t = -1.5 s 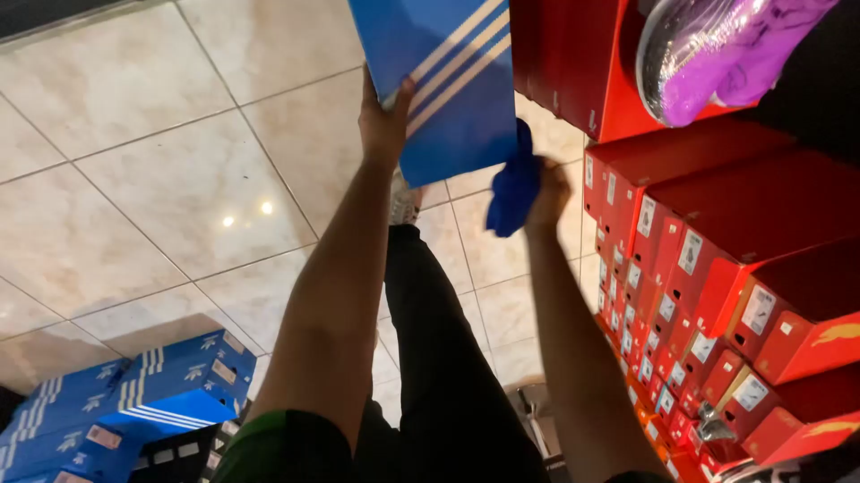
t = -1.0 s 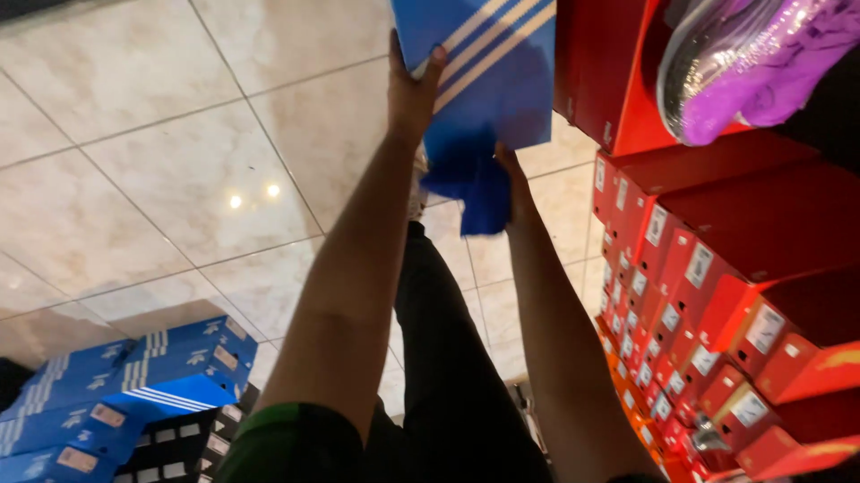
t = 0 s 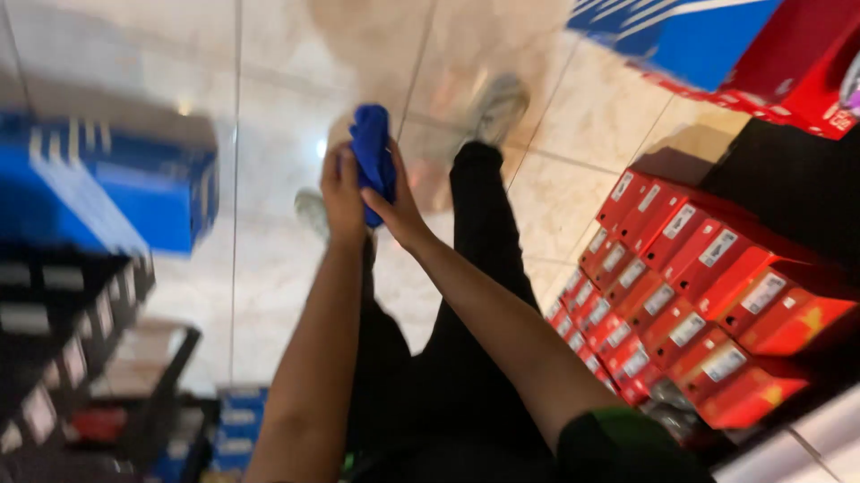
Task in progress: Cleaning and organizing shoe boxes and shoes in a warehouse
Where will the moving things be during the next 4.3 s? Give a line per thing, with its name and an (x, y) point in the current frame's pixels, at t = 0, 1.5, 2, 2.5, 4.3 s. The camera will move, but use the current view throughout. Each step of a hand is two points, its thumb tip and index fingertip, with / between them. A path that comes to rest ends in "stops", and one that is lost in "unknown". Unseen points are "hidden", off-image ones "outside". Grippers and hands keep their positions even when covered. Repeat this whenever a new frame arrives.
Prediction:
blue cleaning cloth: (372, 158) hidden hidden (102, 99) hidden
blue Adidas shoe box: (114, 188) (141, 178) (149, 189) (144, 182) (139, 179)
left hand: (349, 147)/(352, 137) (164, 212)/(152, 233) (192, 211)/(157, 240) (180, 218)/(155, 243) unknown

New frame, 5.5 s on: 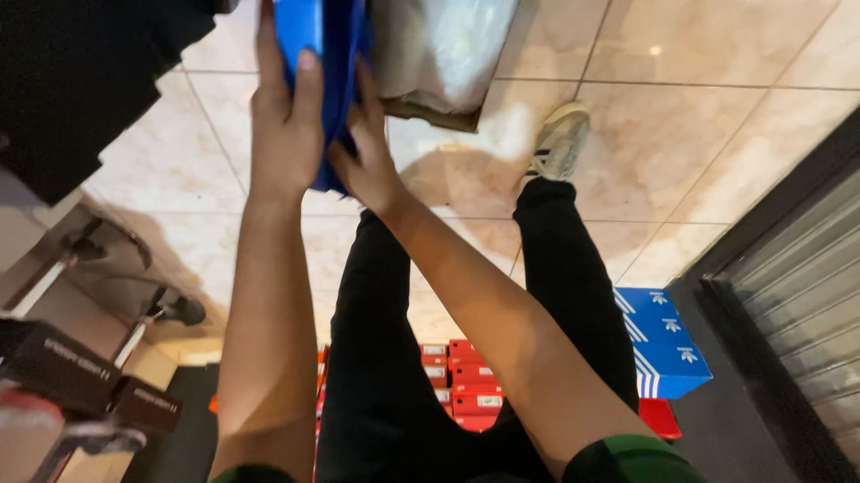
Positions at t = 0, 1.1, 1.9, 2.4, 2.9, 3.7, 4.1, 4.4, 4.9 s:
blue cleaning cloth: (344, 94) (404, 152) (519, 164) (538, 340) (562, 464) (560, 421) (580, 416) (572, 418) (598, 378)
blue Adidas shoe box: (383, 60) (411, 60) (459, 77) (626, 211) (689, 444) (638, 404) (642, 404) (649, 397) (649, 397)
left hand: (318, 60)/(274, 4) (378, 99)/(326, 48) (431, 80)/(405, 33) (607, 277)/(575, 167) outside/(717, 460) (646, 429)/(653, 390) (641, 419)/(649, 381) (635, 388)/(636, 363) (617, 376)/(616, 352)
right hand: (332, 126)/(350, 74) (413, 147)/(414, 125) (505, 121)/(512, 74) (579, 289)/(621, 248) (609, 456)/(625, 440) (583, 423)/(574, 407) (592, 420)/(587, 395) (590, 419)/(583, 396) (606, 396)/(608, 356)

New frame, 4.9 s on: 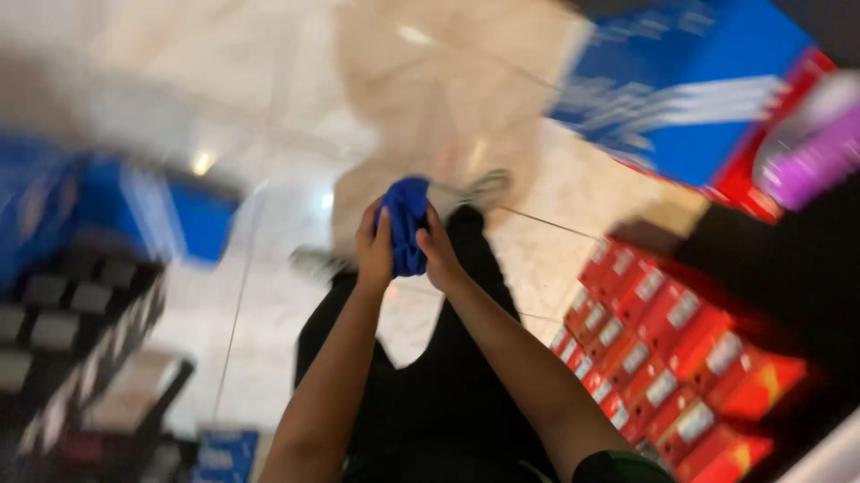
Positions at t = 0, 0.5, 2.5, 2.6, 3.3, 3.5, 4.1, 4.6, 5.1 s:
blue cleaning cloth: (406, 225) (200, 262) hidden hidden (157, 174) (185, 154) (259, 239) (176, 222) (253, 254)
blue Adidas shoe box: (159, 215) (159, 215) (191, 214) (193, 215) (188, 221) (182, 219) (160, 238) (181, 225) (185, 225)
left hand: (388, 216)/(386, 201) (218, 291)/(223, 281) (209, 251)/(205, 250) (210, 249)/(205, 249) (203, 255)/(200, 253) (201, 253)/(197, 253) (191, 268)/(171, 260) (153, 236)/(135, 237) (236, 254)/(232, 247)
right hand: (420, 227)/(419, 198) (207, 281)/(205, 257) unknown

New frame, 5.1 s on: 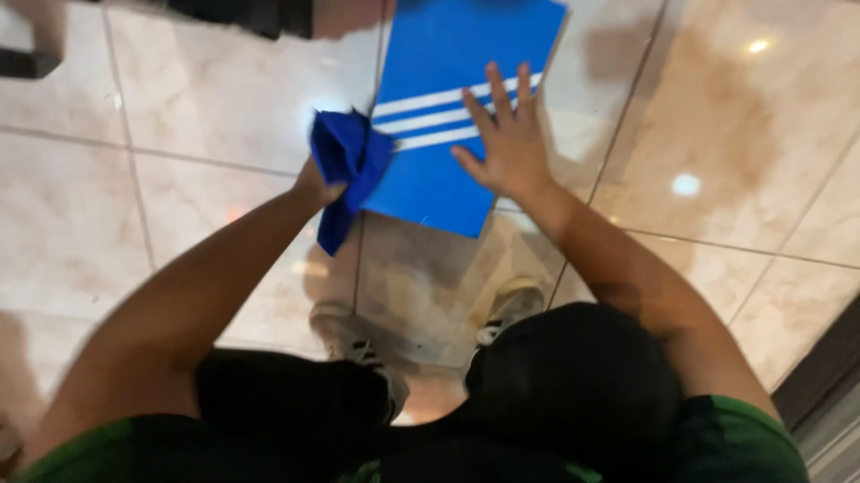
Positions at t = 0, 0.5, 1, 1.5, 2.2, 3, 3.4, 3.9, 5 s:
blue cleaning cloth: (349, 164) (417, 230) (427, 183) (386, 113) (327, 100) (355, 145) (340, 172) (560, 203) outside
blue Adidas shoe box: (454, 114) (454, 98) (471, 94) (425, 90) (394, 98) (394, 100) (400, 92) (464, 119) (629, 441)
left hand: (345, 137)/(351, 121) (400, 215)/(387, 198) (438, 193)/(411, 144) (315, 110)/(269, 15) (277, 115)/(252, 20) (272, 106)/(262, 39) (289, 112)/(279, 38) (408, 141)/(370, 89) outside
right hand: (447, 145)/(460, 86) (525, 130)/(557, 102) (445, 263)/(462, 147) (355, 158)/(360, 38) (310, 127)/(323, 95) (351, 141)/(352, 107) (358, 161)/(346, 129) (534, 137)/(527, 132) outside

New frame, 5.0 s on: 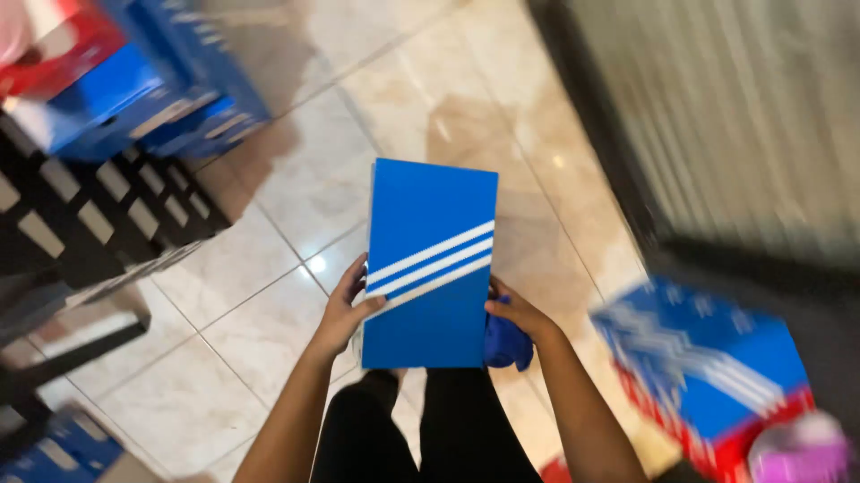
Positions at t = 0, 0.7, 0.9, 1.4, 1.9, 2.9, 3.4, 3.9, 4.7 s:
blue cleaning cloth: (508, 341) outside outside (706, 481) outside (287, 409) (2, 338) outside outside
blue Adidas shoe box: (429, 263) (693, 410) (725, 414) (747, 402) (726, 371) stops
left hand: (390, 301)/(364, 256) (732, 442)/(717, 385) (765, 438)/(747, 391) (844, 442)/(786, 394) (626, 437)/(618, 425) (76, 433)/(81, 405) outside outside outside/(260, 427)
right hand: (474, 307)/(478, 271) outside/(677, 482) outside (741, 470)/(733, 465) (642, 465)/(634, 462) (236, 366)/(250, 361) outside outside outside/(390, 450)

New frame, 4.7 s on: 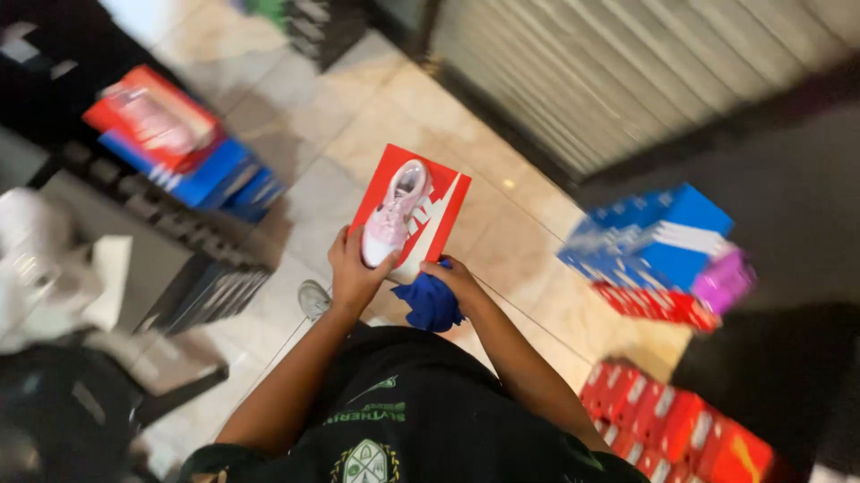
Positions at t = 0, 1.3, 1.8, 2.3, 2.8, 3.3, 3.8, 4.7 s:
blue cleaning cloth: (430, 302) (693, 298) (722, 281) (754, 282) (846, 263) outside outside outside
red Nike shoe box: (411, 215) (760, 234) (760, 221) (788, 220) stops
small pink sneaker: (395, 213) (731, 231) (727, 222) (751, 216) outside outside outside outside
left hand: (399, 257)/(362, 228) (698, 262)/(682, 232) (704, 253)/(682, 230) (723, 239)/(703, 234) (819, 267)/(796, 235) (858, 216)/(844, 206) (844, 212)/(847, 192) outside
right hand: (415, 267)/(424, 259) (706, 274)/(690, 279) (725, 253)/(710, 257) (775, 266)/(754, 268) (830, 261)/outside outside outside outside

